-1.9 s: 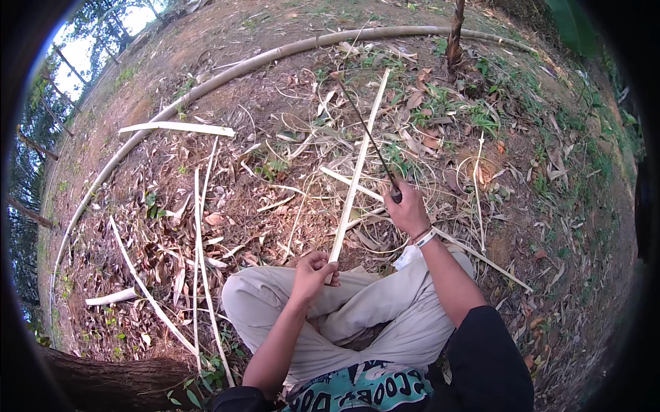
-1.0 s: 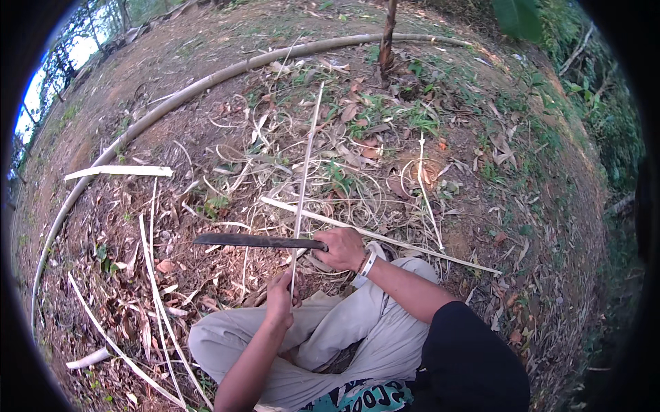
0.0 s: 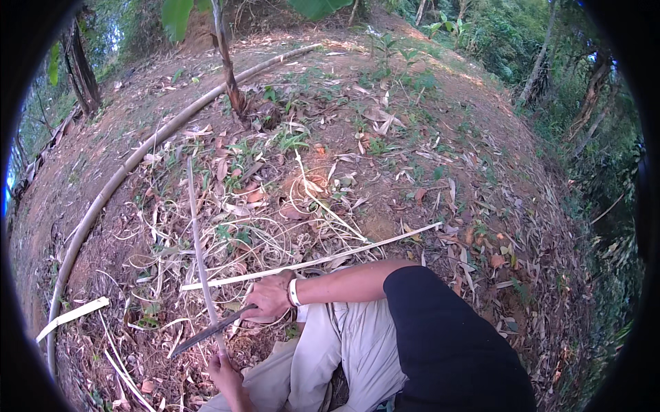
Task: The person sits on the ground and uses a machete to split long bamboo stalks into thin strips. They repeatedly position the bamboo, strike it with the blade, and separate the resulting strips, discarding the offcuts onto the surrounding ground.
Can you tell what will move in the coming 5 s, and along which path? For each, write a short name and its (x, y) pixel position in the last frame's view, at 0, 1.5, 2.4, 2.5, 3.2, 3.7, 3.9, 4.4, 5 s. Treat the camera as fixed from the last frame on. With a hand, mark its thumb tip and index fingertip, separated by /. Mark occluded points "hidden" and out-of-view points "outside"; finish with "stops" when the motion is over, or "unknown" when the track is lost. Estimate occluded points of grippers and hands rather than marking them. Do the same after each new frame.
dark-bladed machete: (219, 328) (226, 232) (223, 253) (232, 272) (228, 226) (229, 244) (224, 242) (210, 259) (218, 366)
long flat pale bamboo strip: (200, 257) (213, 277) (216, 279) (215, 280) (216, 282) (219, 283) (213, 284) (212, 317) (219, 330)
left hand: (223, 349)/(232, 356) (250, 377)/(255, 387) (243, 375)/(254, 385) (244, 379)/(254, 388) (249, 379)/(258, 389) (250, 378)/(260, 388) (247, 378)/(258, 386) (207, 380)/(247, 369) (256, 400)/(258, 388)
right hand: (246, 311)/(264, 303) (255, 235)/(275, 234) (251, 247)/(272, 246) (251, 248)/(271, 245) (255, 220)/(273, 215) (247, 227)/(268, 217) (249, 231)/(271, 223) (246, 257)/(271, 268) (270, 364)/(287, 355)

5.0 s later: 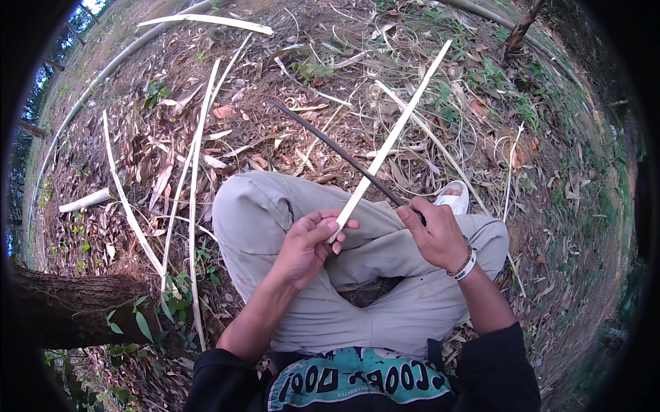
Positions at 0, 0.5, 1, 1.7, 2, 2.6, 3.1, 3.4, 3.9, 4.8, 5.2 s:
dark-bladed machete: (348, 157) (423, 67) (384, 113) (327, 169) (324, 164) (348, 134) (357, 125) (363, 124) (373, 115) (371, 118) (345, 139)
long flat pale bamboo strip: (395, 134) (403, 95) (395, 98) (402, 100) (401, 99) (386, 107) (389, 102) (396, 100) (394, 104) (389, 99) (386, 97)
left hand: (337, 219)/(347, 212) (359, 163)/(365, 161) (352, 176)/(342, 169) (343, 178)/(351, 189) (338, 177)/(344, 187) (324, 169)/(331, 182) (320, 172)/(327, 186) (326, 180)/(331, 195) (340, 180)/(330, 192) (316, 180)/(320, 193) (313, 181)/(317, 196)
right hand: (402, 207)/(413, 218) (436, 136)/(427, 160) (413, 165)/(415, 181) (385, 188)/(395, 200) (376, 195)/(388, 203) (387, 175)/(395, 187) (388, 173)/(394, 185) (388, 170)/(393, 182) (389, 163)/(393, 181) (398, 155)/(405, 173) (391, 152)/(401, 166)

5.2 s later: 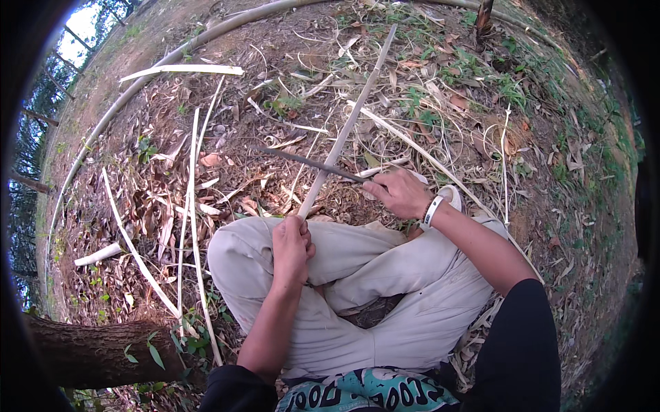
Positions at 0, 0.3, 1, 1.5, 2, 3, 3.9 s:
dark-bladed machete: (325, 168) (450, 104) (306, 195) (307, 194) (351, 143) (334, 200) (395, 126)
long flat pale bamboo strip: (353, 119) (374, 112) (371, 111) (367, 111) (367, 119) (346, 136) (361, 162)
left hand: (298, 217)/(303, 230) (320, 215)/(326, 225) (318, 204)/(322, 214) (325, 202)/(329, 213) (312, 217)/(316, 227) (289, 258)/(292, 278) (275, 318)/(277, 335)
right hand: (371, 173)/(387, 184) (441, 119)/(437, 140) (358, 217)/(378, 219) (367, 200)/(386, 199) (388, 172)/(402, 180) (389, 185)/(410, 179) (423, 143)/(437, 147)

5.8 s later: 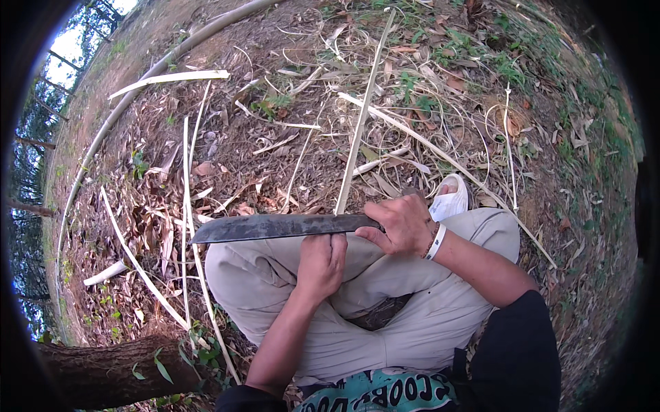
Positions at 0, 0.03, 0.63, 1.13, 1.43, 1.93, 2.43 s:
dark-bladed machete: (294, 225) (298, 207) (303, 193) (299, 200) (321, 173) (370, 108) (363, 118)
long flat pale bamboo strip: (362, 119) (356, 118) (347, 122) (347, 129) (343, 134) (353, 139) (348, 146)
left hand: (335, 233)/(333, 238) (329, 236)/(327, 243) (328, 233)/(322, 241) (320, 242)/(315, 253) (311, 256)/(307, 268) (312, 284)/(305, 296) (298, 300)/(295, 316)
right hand: (358, 228)/(383, 221) (371, 208)/(393, 206) (360, 218)/(381, 214) (365, 204)/(388, 203) (382, 184)/(401, 191) (401, 146)/(417, 158) (401, 137)/(420, 147)

